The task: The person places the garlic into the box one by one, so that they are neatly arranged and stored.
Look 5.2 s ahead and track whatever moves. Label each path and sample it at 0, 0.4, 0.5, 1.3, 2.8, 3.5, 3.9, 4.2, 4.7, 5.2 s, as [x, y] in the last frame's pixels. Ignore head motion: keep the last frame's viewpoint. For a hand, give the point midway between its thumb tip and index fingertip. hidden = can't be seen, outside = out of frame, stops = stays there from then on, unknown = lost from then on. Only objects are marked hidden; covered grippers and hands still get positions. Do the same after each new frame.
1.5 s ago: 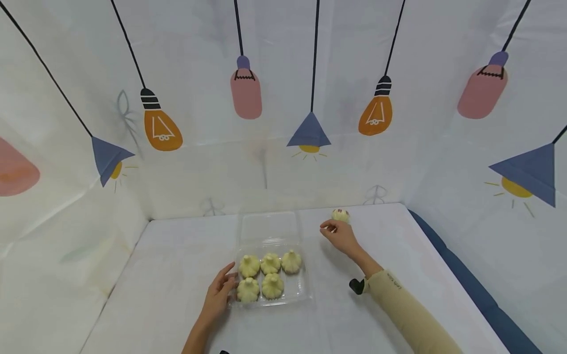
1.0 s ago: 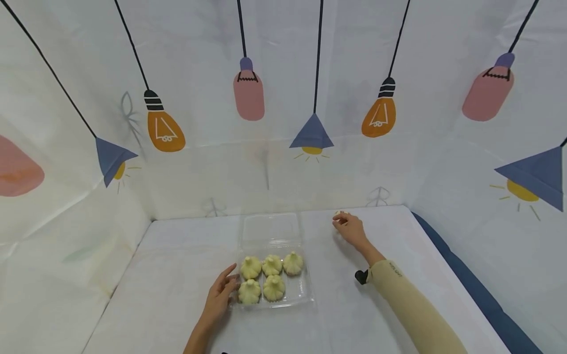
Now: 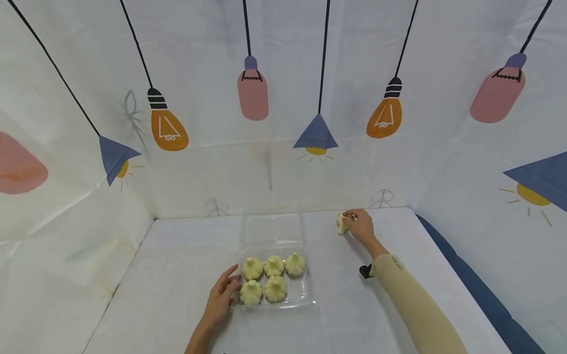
white garlic bulb: [342, 223] [343, 219] [343, 219] [346, 220] [348, 231] [331, 237] [326, 243] [321, 248] [315, 259] [308, 267]
right hand: [347, 218] [351, 217] [350, 216] [351, 219] [353, 223] [333, 230] [327, 235] [323, 241] [316, 251] [309, 260]

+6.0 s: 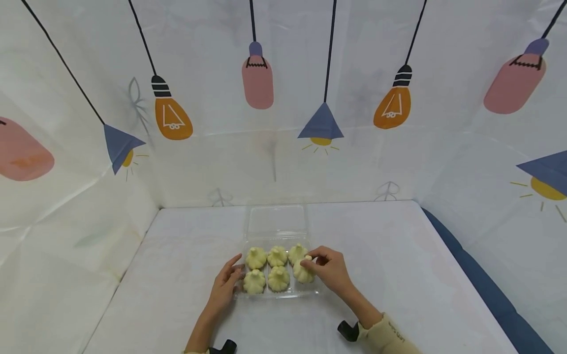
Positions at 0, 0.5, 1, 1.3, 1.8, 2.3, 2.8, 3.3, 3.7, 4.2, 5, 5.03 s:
left hand: [239, 265] [239, 265] [239, 265] [239, 265] [239, 265] [239, 265] [240, 266] [240, 266] [240, 265] [237, 264] [233, 230] [233, 229]
right hand: [305, 264] [302, 268] [301, 271] [300, 272] [299, 275] [297, 275] [297, 276] [297, 273] [297, 273] [306, 257] [313, 216] [313, 215]

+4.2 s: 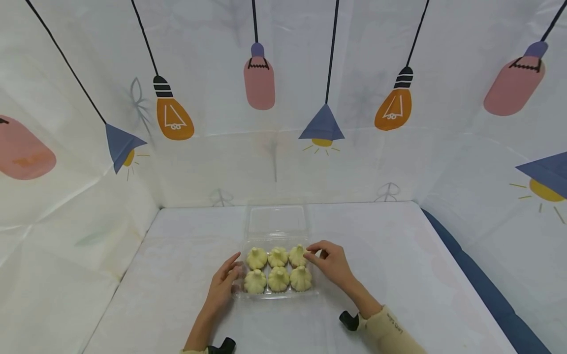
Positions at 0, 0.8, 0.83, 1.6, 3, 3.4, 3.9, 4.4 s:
clear plastic clamshell box: [278, 262] [278, 262] [278, 262] [279, 260] [279, 239] [278, 240] [278, 245] [278, 249]
left hand: [238, 264] [234, 231] [234, 229] [241, 225] [242, 213] [239, 214] [234, 214] [232, 224]
right hand: [307, 257] [314, 217] [314, 216] [311, 222] [313, 211] [313, 213] [315, 216] [316, 223]

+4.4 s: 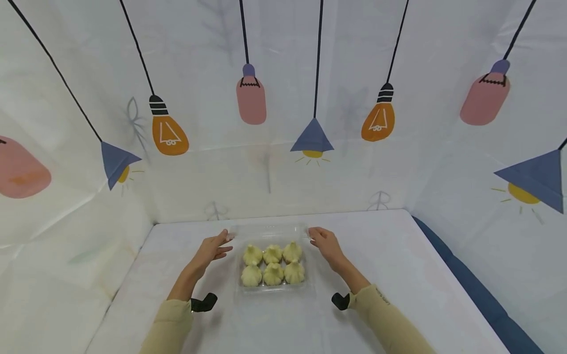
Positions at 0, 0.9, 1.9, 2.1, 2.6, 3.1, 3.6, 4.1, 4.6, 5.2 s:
left hand: [226, 235] [232, 253] [231, 270] [231, 273] [232, 277] stops
right hand: [309, 231] [309, 247] [311, 266] [311, 269] [311, 274] stops

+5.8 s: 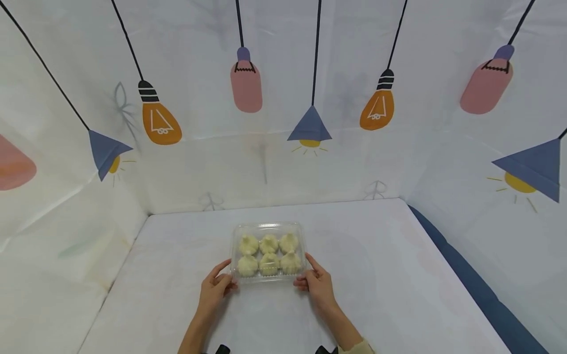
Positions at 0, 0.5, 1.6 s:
right hand: [308, 266] [308, 265] [320, 258]

